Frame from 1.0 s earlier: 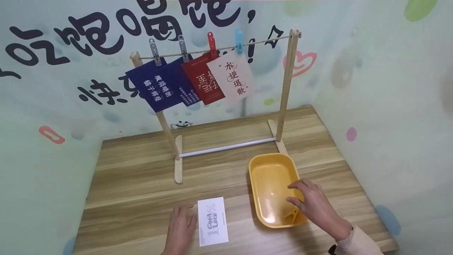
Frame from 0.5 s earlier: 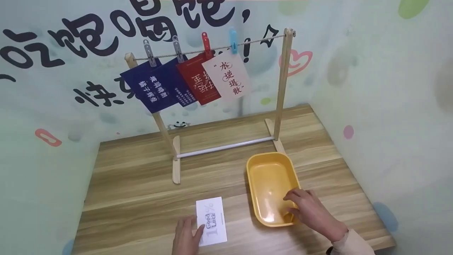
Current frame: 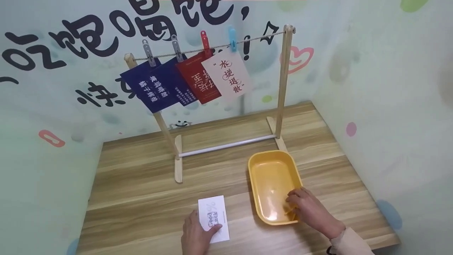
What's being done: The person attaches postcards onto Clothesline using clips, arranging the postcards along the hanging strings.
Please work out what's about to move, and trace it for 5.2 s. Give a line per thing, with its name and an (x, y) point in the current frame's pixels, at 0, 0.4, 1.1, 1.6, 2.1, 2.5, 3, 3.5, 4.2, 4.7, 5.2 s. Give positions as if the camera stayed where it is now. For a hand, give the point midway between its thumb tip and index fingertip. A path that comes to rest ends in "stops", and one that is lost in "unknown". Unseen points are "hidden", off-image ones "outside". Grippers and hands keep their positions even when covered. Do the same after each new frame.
white Good Luck postcard: (214, 220) (214, 219) (209, 216) (206, 215) (209, 217) (214, 217) (220, 205) (224, 196) (233, 171) (243, 150) (251, 130)
yellow plastic clip: (290, 210) (288, 209) (287, 208) (286, 208) (282, 205) (281, 203) (280, 196) (279, 183) (282, 159) (278, 140) (276, 112)
left hand: (207, 214) (208, 219) (205, 217) (201, 216) (200, 215) (205, 216) (212, 207) (215, 196) (225, 169) (235, 148) (241, 129)
right hand: (290, 201) (287, 205) (287, 209) (290, 205) (282, 201) (274, 197) (276, 197) (275, 181) (279, 157) (277, 137) (277, 110)

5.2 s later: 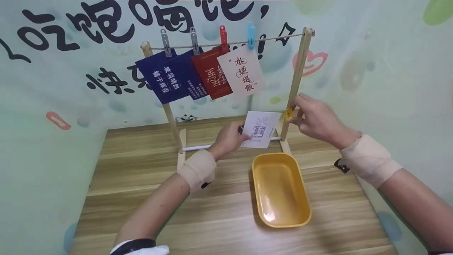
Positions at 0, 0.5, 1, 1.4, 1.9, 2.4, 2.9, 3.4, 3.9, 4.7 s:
white Good Luck postcard: (260, 130) (264, 110) (266, 87) (267, 73) (265, 67) (264, 70) (266, 74) (265, 71) (270, 70) (270, 70)
yellow plastic clip: (289, 114) (290, 89) (289, 56) (288, 43) (286, 30) (284, 34) (281, 40) (281, 37) stops
left hand: (249, 128) (255, 111) (257, 89) (258, 76) (255, 70) (254, 73) (255, 76) (254, 76) (237, 83) (209, 114)
right hand: (288, 112) (290, 86) (289, 52) (288, 38) (290, 20) (284, 24) (281, 29) (279, 24) (283, 32) (292, 92)

